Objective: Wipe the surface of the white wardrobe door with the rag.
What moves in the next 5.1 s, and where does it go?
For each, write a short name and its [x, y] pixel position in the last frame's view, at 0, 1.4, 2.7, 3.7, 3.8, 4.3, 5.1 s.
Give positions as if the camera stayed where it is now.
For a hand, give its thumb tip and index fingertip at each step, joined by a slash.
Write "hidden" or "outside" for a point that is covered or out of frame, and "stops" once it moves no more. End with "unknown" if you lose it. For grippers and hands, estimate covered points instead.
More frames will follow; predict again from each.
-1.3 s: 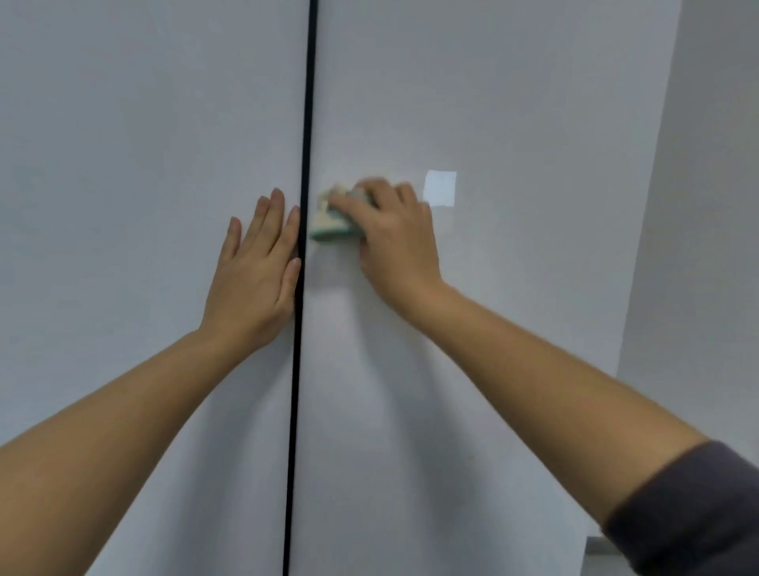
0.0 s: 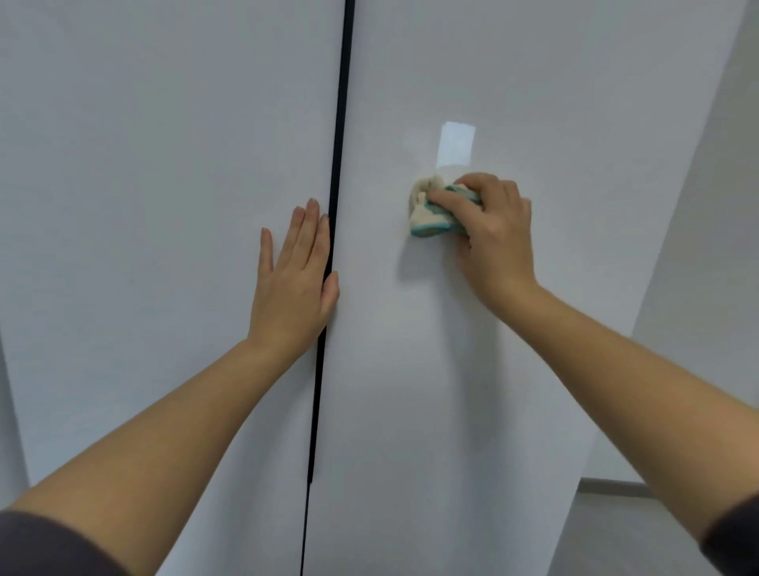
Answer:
cream rag with teal trim: [442, 208] [521, 384] [384, 282] [349, 447] [362, 408] [379, 353] [362, 423]
left hand: [327, 269]/[319, 216] [423, 333]/[453, 290] [312, 286]/[319, 234] [313, 366]/[316, 323] [326, 384]/[328, 345] [354, 350]/[363, 336] [345, 409]/[343, 411]
right hand: [464, 214]/[436, 194] [511, 379]/[512, 364] [411, 298]/[382, 263] [369, 440]/[347, 431] [385, 410]/[370, 386] [402, 352]/[393, 339] [386, 420]/[374, 409]

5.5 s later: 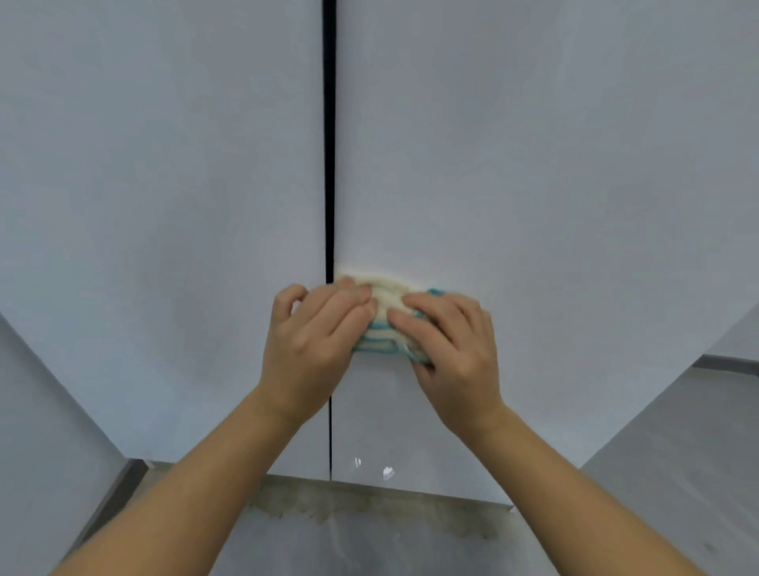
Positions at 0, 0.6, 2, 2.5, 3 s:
cream rag with teal trim: [385, 317] [384, 343] [363, 477] [368, 488] [423, 420]
left hand: [363, 301]/[369, 304] [346, 368]/[361, 333] [344, 469]/[342, 486] [352, 485]/[348, 487] [401, 411]/[396, 415]
right hand: [411, 319]/[402, 307] [422, 336]/[401, 350] [372, 485]/[377, 481] [381, 491]/[383, 487] [445, 412]/[445, 414]

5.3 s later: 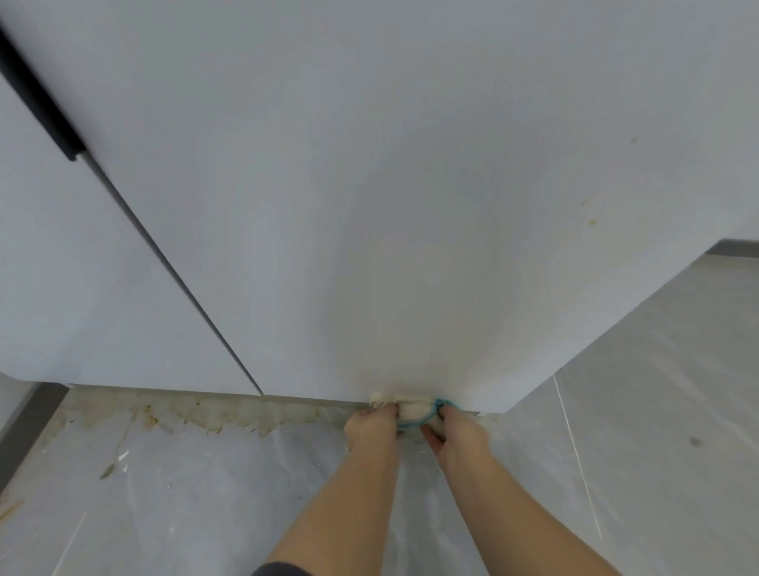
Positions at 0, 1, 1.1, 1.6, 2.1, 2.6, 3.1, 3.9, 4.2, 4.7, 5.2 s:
cream rag with teal trim: [413, 411] outside hidden outside [578, 329] [500, 406] [478, 416] hidden hidden hidden hidden
left hand: [403, 407]/[390, 412] outside unknown
right hand: [433, 411]/[433, 408] outside unknown

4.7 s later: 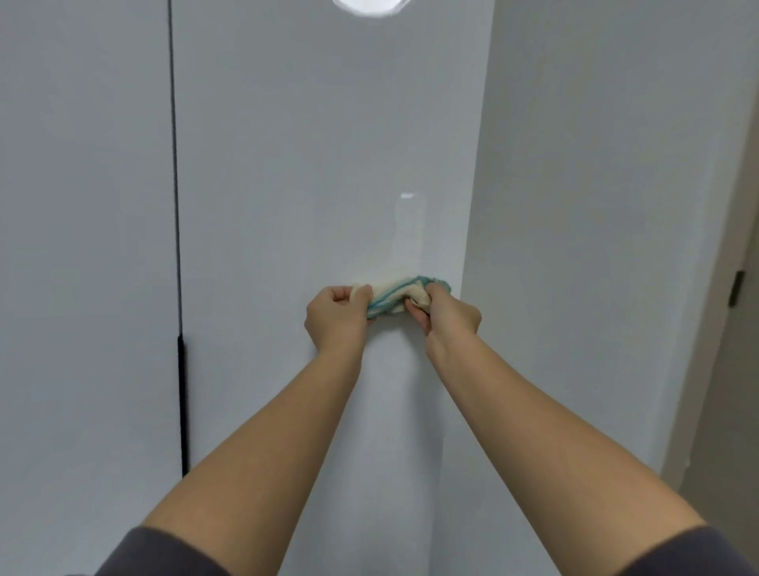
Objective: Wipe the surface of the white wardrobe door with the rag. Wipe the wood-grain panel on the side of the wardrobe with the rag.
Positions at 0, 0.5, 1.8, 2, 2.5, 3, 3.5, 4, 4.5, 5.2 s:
cream rag with teal trim: [398, 296] [515, 192] outside outside outside [460, 14] [435, 68] [430, 93] [436, 89] [503, 8]
left hand: [366, 286]/[360, 293] [490, 161]/[475, 155] outside outside outside outside outside outside outside outside
right hand: [421, 289]/[421, 293] [536, 205]/[548, 165] outside outside outside [466, 19]/outside [439, 75]/[440, 57] [433, 104]/[430, 97] [441, 83]/[437, 78] [501, 12]/outside

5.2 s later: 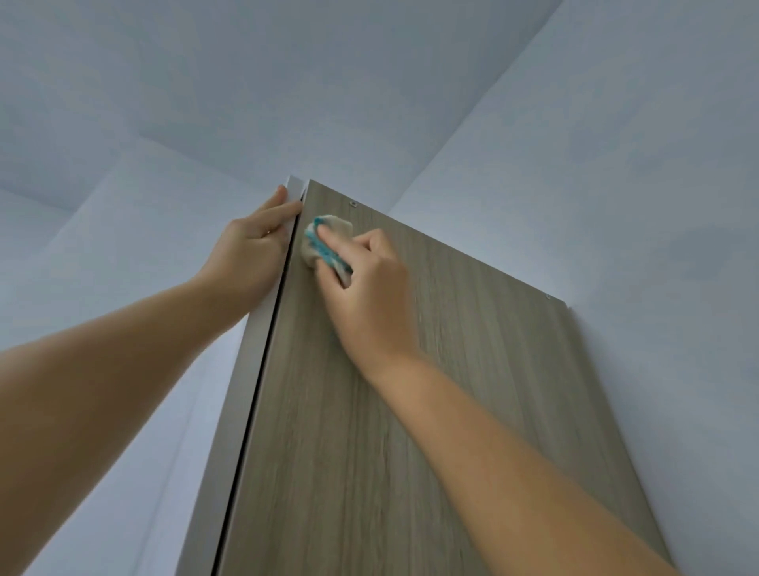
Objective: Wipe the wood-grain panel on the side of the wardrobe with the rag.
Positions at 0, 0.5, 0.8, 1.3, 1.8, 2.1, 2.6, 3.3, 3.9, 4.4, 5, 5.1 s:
cream rag with teal trim: [330, 247] [385, 283] [523, 319] [582, 355] [442, 326] [325, 330] [422, 379] [626, 444] [456, 439] [292, 477] [338, 525] [394, 501]
left hand: [284, 226]/[302, 199] [276, 250]/[301, 209] [274, 278]/[296, 235] [274, 270]/[298, 233] [271, 277]/[299, 235] [263, 282]/[291, 244] [254, 345]/[280, 289] [257, 361]/[281, 307] [251, 377]/[278, 321] [252, 381]/[280, 328] [241, 448]/[267, 369] [241, 466]/[264, 380]
right hand: [318, 256]/[319, 217] [390, 302]/[384, 265] [524, 329]/[519, 302] [585, 358]/[584, 338] [442, 342]/[437, 307] [330, 355]/[323, 312] [440, 406]/[430, 372] [629, 450]/[629, 424] [451, 467]/[452, 415] [302, 523]/[287, 458] [370, 554]/[348, 509] [420, 535]/[404, 492]

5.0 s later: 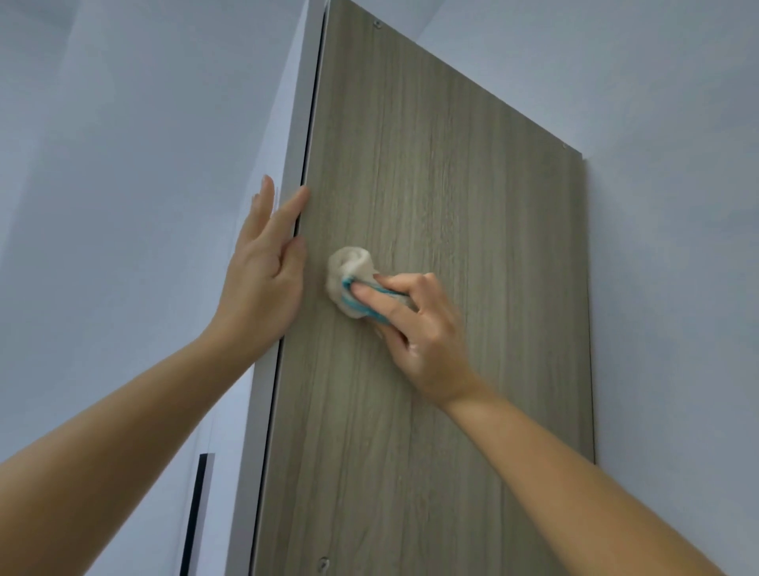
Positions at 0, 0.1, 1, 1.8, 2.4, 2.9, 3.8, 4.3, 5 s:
cream rag with teal trim: [357, 285] [394, 280] [585, 344] [375, 319] [356, 353] [566, 372] [485, 404] [325, 448] [455, 445]
left hand: [292, 234]/[305, 182] [293, 245]/[303, 189] [289, 254]/[301, 202] [270, 313]/[292, 265] [263, 361]/[283, 307] [266, 362]/[283, 309] [261, 370]/[266, 308] [253, 419]/[250, 361] [255, 454]/[239, 384]
right hand: [376, 302]/[363, 277] [410, 300]/[402, 275] [589, 348]/[591, 325] [374, 348]/[375, 305] [377, 388]/[365, 349] [565, 390]/[574, 364] [480, 416]/[486, 392] [319, 482]/[322, 439] [456, 474]/[461, 443]

